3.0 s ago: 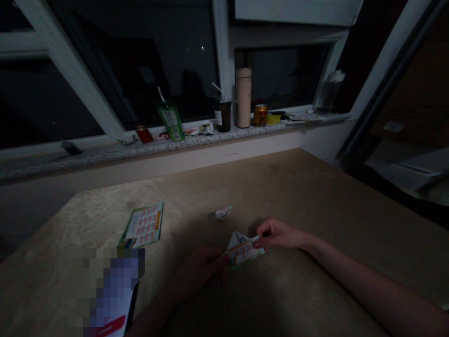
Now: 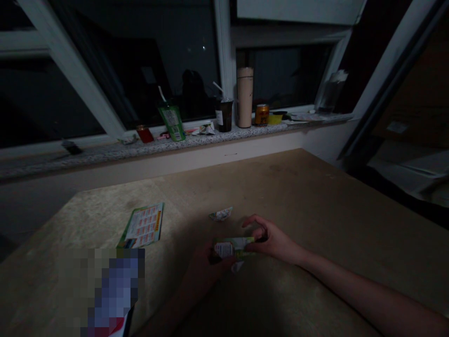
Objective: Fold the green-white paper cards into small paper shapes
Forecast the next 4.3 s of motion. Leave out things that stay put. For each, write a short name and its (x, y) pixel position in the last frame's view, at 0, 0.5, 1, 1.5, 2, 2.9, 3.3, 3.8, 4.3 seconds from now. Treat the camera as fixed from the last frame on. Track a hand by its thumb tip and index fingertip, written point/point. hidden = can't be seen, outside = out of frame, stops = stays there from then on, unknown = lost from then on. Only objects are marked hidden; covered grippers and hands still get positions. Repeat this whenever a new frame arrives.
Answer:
left hand: (234, 257)/(229, 249) (235, 251)/(231, 251) (237, 254)/(235, 253) (237, 253)/(233, 254) (236, 251)/(232, 255) (231, 245)/(233, 265) (229, 244)/(229, 270) (228, 244)/(223, 271) (228, 244)/(224, 271)
right hand: (245, 251)/(244, 230) (251, 237)/(245, 241) (252, 269)/(247, 264) (245, 256)/(245, 265) (244, 243)/(246, 256) (247, 237)/(262, 250) (249, 237)/(259, 251) (249, 233)/(259, 246) (248, 236)/(247, 249)

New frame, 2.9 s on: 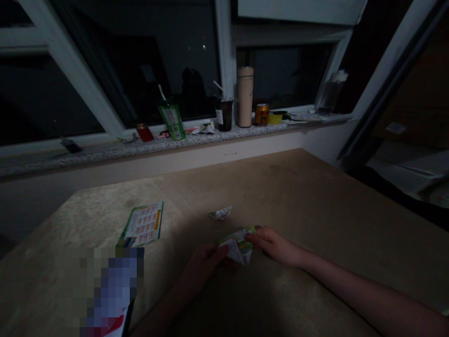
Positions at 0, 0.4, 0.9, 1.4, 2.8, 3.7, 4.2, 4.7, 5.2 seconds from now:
left hand: (231, 244)/(232, 264) (228, 243)/(228, 269) (227, 243)/(222, 270) (227, 243)/(223, 270) (230, 274)/(232, 269) (232, 255)/(230, 279) (233, 250)/(227, 274) (229, 248)/(231, 267) (227, 247)/(227, 268)
right hand: (246, 236)/(261, 249) (248, 236)/(258, 250) (248, 232)/(258, 245) (247, 235)/(247, 248) (245, 250)/(245, 260) (243, 247)/(241, 259) (244, 245)/(239, 257) stops

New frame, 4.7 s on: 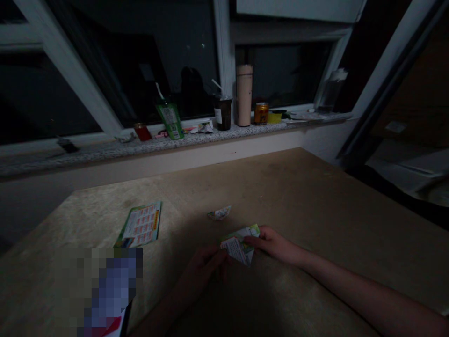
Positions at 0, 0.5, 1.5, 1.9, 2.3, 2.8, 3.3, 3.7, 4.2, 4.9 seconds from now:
green-white printed paper card, partly folded: (241, 244) (240, 247) (234, 241) (235, 244) (235, 254) (236, 256) (235, 253) (236, 253) (237, 252) (237, 262)
left hand: (228, 249)/(230, 267) (226, 248)/(226, 269) (226, 242)/(230, 262) (227, 245)/(231, 263) (230, 254)/(231, 264) (227, 253)/(233, 255) (221, 246)/(228, 261) (225, 249)/(235, 262) (227, 250)/(232, 257) (236, 255)/(241, 262)
right hand: (244, 239)/(241, 252) (243, 243)/(241, 255) (246, 243)/(239, 250) (245, 241)/(241, 250) (243, 250)/(231, 251) (244, 250)/(231, 251) (244, 247)/(232, 249) (244, 247)/(233, 244) (241, 239)/(244, 253) (239, 253)/(242, 260)

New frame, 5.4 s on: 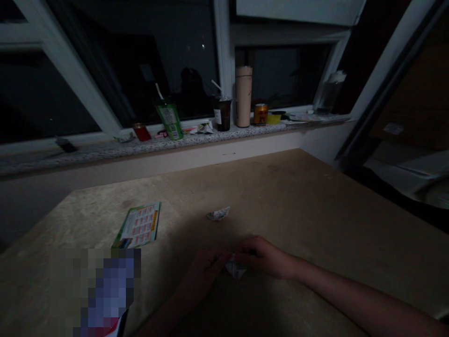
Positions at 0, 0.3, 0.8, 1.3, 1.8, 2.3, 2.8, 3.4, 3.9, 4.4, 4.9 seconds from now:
green-white printed paper card, partly folded: (236, 266) (237, 268) (234, 258) (234, 248) (234, 246) (233, 245) (233, 242) (226, 248) (227, 249) stops
left hand: (228, 253)/(235, 261) (231, 255)/(236, 266) (225, 248)/(230, 261) (220, 242)/(228, 253) (218, 241)/(228, 253) (219, 239)/(228, 254) (224, 248)/(229, 232) (233, 250)/(232, 263) (232, 251)/(231, 263) (232, 252)/(230, 267) (233, 255)/(232, 269)
right hand: (235, 259)/(247, 265) (234, 261)/(248, 269) (238, 249)/(249, 265) (242, 234)/(246, 252) (243, 233)/(248, 247) (244, 233)/(242, 236) (245, 230)/(245, 242) (240, 246)/(234, 235) (240, 245)/(239, 269) (238, 245)/(238, 270) (237, 253)/(242, 276)

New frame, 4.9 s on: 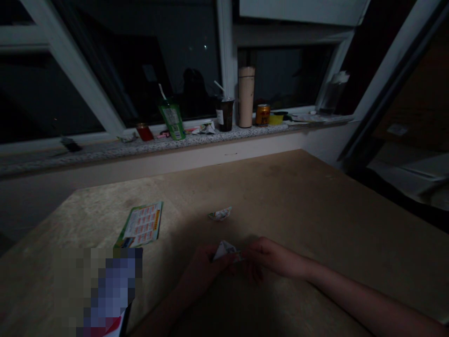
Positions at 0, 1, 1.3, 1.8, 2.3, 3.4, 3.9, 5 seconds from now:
green-white printed paper card, partly folded: (227, 252) (232, 245) (235, 244) (234, 240) (242, 249) (243, 246) (246, 251) (245, 257)
left hand: (235, 255)/(233, 269) (235, 252)/(237, 260) (231, 249)/(234, 260) (227, 246)/(231, 253) (235, 257)/(235, 267) (231, 248)/(239, 265) (230, 249)/(237, 276) (233, 257)/(229, 284)
right hand: (239, 253)/(244, 277) (242, 248)/(249, 267) (245, 245)/(261, 257) (245, 241)/(261, 255) (241, 263)/(250, 273) (243, 260)/(237, 256) (237, 257)/(230, 259) (238, 267)/(234, 262)

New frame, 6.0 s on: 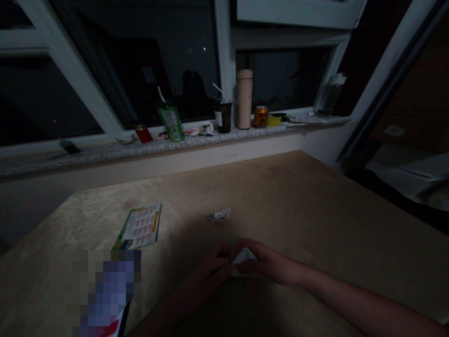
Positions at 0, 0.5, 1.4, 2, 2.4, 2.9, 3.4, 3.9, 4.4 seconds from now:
green-white printed paper card, partly folded: (243, 260) (242, 262) (245, 250) (246, 250) (245, 253) (244, 253) (245, 247) (240, 257) (232, 256)
left hand: (234, 268)/(243, 280) (236, 270)/(248, 285) (229, 260)/(228, 274) (227, 257)/(228, 268) (230, 261)/(230, 272) (228, 266)/(235, 261) (228, 260)/(233, 263) (226, 255)/(229, 256) (233, 263)/(230, 247)
right hand: (237, 271)/(234, 263) (236, 273)/(234, 264) (239, 259)/(239, 251) (240, 258)/(242, 253) (239, 262)/(241, 257) (239, 261)/(240, 257) (240, 253)/(239, 249) (239, 256)/(236, 254) (238, 256)/(237, 244)

